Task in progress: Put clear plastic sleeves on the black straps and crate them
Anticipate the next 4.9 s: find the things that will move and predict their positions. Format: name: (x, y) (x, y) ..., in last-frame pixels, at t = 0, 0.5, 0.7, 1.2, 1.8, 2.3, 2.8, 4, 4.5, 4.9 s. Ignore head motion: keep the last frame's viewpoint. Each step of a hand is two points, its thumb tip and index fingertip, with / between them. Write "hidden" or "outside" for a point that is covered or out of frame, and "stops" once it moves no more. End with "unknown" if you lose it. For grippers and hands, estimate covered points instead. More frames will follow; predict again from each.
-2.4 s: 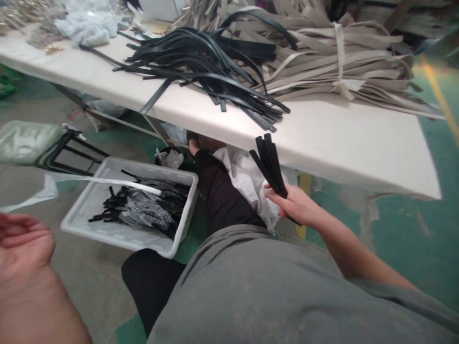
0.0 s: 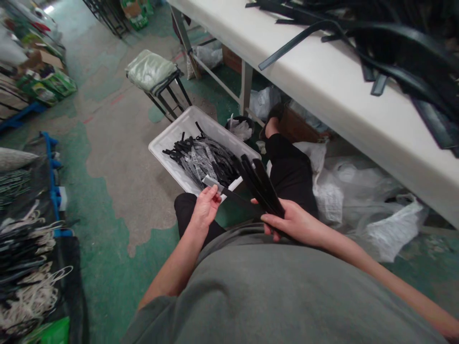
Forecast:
bundle of black straps: (263, 189) (261, 179) (265, 185) (241, 181) (251, 190) (244, 186) (265, 184) (298, 163) (279, 179) (344, 177)
clear plastic sleeve: (211, 182) (211, 186) (215, 194) (225, 195) (221, 197) (229, 196) (224, 194) (254, 212) (264, 215) (253, 216)
black strap: (237, 198) (237, 202) (239, 207) (237, 203) (240, 204) (243, 202) (248, 205) (255, 191) (264, 215) (270, 217)
left hand: (220, 186)/(216, 189) (216, 193)/(215, 195) (222, 199)/(219, 201) (236, 204)/(232, 204) (237, 205)/(232, 205) (242, 205)/(239, 201) (237, 202)/(235, 198) (234, 208)/(239, 202) (260, 217)/(264, 210) (241, 212)/(243, 213)
right hand: (256, 214)/(250, 202) (253, 214)/(244, 200) (256, 220)/(246, 205) (247, 210)/(239, 198) (254, 209)/(244, 197) (252, 207)/(244, 194) (261, 209)/(252, 195) (283, 193)/(270, 171) (265, 209)/(267, 214) (300, 208)/(298, 212)

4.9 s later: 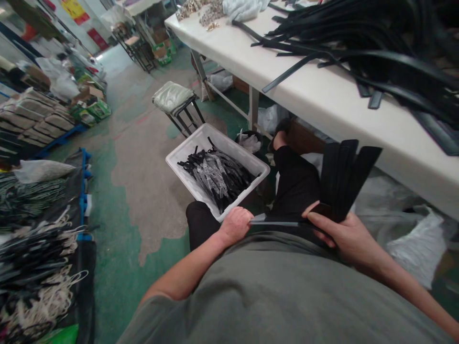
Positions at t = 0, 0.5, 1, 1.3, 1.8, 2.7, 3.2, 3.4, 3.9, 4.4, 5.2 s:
bundle of black straps: (344, 182) (316, 184) (303, 203) (430, 224) (355, 202) (374, 175) (275, 159) (274, 162) (249, 201) (241, 199) (260, 177)
clear plastic sleeve: (262, 222) (242, 217) hidden hidden hidden hidden hidden hidden hidden hidden hidden
black strap: (278, 224) (250, 214) hidden hidden hidden hidden hidden hidden hidden hidden hidden
clear plastic sleeve: hidden hidden hidden hidden hidden (358, 209) (263, 193) (245, 195) (228, 197) (224, 205) (245, 200)
left hand: (251, 220)/(253, 221) (224, 194)/(224, 198) unknown
right hand: (305, 211)/(305, 217) (292, 206)/(286, 204) (302, 235)/(302, 242) (403, 253)/(386, 252) (378, 224)/(372, 209) (365, 204)/(350, 196) (282, 175)/(276, 168) (267, 188)/(263, 182) (242, 216)/(248, 204) (256, 206)/(257, 204) (261, 197)/(262, 201)

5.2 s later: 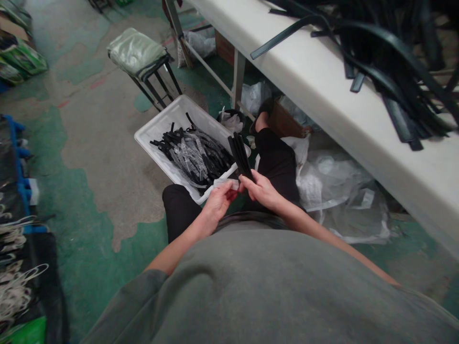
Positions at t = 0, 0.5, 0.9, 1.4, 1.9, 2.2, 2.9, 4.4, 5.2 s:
bundle of black straps: (242, 159) (247, 176) (247, 181) (241, 185) (239, 175) (236, 179) (239, 178) (244, 174) (245, 169)
clear plastic sleeve: (225, 183) (202, 177) (205, 178) (204, 178) (208, 182) (213, 186) (197, 178) (206, 178) (225, 176)
black strap: hidden (232, 184) (230, 187) (228, 189) (227, 188) (230, 193) (225, 189) (229, 186) (227, 178)
left hand: (232, 181)/(232, 184) (205, 171)/(207, 177) (206, 173)/(209, 178) (207, 172)/(209, 178) (212, 179)/(211, 184) (222, 185)/(220, 189) (224, 187)/(219, 193) (219, 181)/(212, 187) (210, 171)/(216, 168)
right hand: (241, 179)/(242, 183) (249, 197)/(255, 203) (247, 203)/(254, 206) (246, 205)/(250, 208) (240, 198)/(246, 200) (237, 201)/(242, 203) (238, 196)/(231, 184) (244, 195)/(235, 180) (242, 190)/(239, 190)

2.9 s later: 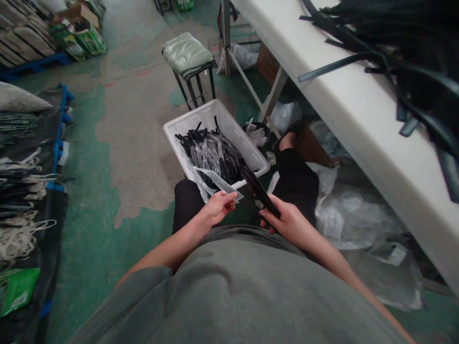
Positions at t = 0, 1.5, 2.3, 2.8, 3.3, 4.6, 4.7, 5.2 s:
bundle of black straps: (260, 190) (267, 188) (270, 183) (277, 192) (312, 168) (297, 213) (323, 221) (366, 233)
clear plastic sleeve: (217, 180) (227, 182) (247, 185) (219, 199) (251, 218) (206, 165) (216, 162) hidden
black strap: (242, 198) (248, 196) (249, 187) (219, 199) (258, 196) (206, 165) (215, 160) hidden
left hand: (242, 195)/(234, 200) (240, 188)/(230, 192) (234, 176)/(240, 175) (205, 153)/(206, 149) (234, 203)/(240, 197) (200, 138)/(197, 136) (205, 143)/(199, 137) (269, 210)/(269, 213)
right hand: (256, 208)/(250, 194) (263, 209)/(256, 192) (262, 203)/(257, 203) (267, 211)/(260, 201) (289, 195)/(275, 185) (290, 240)/(279, 230) (315, 245)/(305, 243) (356, 244)/(350, 242)

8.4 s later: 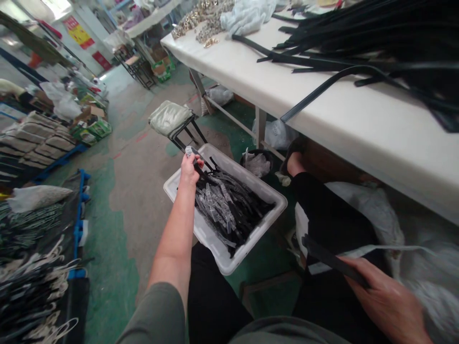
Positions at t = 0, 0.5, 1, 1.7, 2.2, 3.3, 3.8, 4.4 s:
bundle of black straps: (336, 262) (333, 260) (361, 225) (294, 271) (315, 253) (309, 273) (290, 294) (280, 288)
clear plastic sleeve: (366, 250) (360, 249) (320, 256) (330, 285) (394, 338) (129, 221) (217, 255) (234, 262)
left hand: (193, 151)/(191, 151) (270, 232)/(270, 233) unknown
right hand: (346, 269)/(336, 260) (345, 267)/(336, 259) (330, 256)/(324, 250) (298, 318)/(291, 308) (299, 301)/(299, 296) (320, 313)/(307, 312) (301, 335)/outside (283, 313)/(292, 321)

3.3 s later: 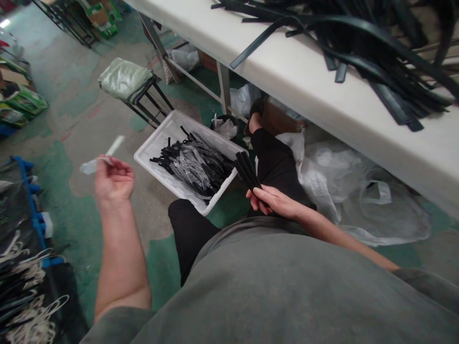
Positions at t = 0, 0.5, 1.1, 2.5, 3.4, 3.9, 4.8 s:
bundle of black straps: (248, 173) (238, 189) (234, 192) (252, 189) (260, 183) (271, 175) (258, 156)
clear plastic sleeve: (103, 159) (190, 187) (203, 187) (210, 193) (207, 185) (232, 192) (236, 209)
black strap: hidden hidden (229, 196) (237, 198) (239, 194) (235, 193) (235, 197)
left hand: (106, 160)/(107, 162) (200, 185)/(202, 188) (219, 189)/(218, 193) (227, 193)/(228, 199) (219, 186)/(216, 190) (201, 178)/(210, 173) (229, 202)/(236, 195)
right hand: (252, 189)/(248, 198) (243, 206)/(252, 211) (235, 204)/(241, 208) (247, 200)/(237, 186) (257, 197)/(248, 184) (259, 196)/(255, 197) (249, 184)/(241, 175)

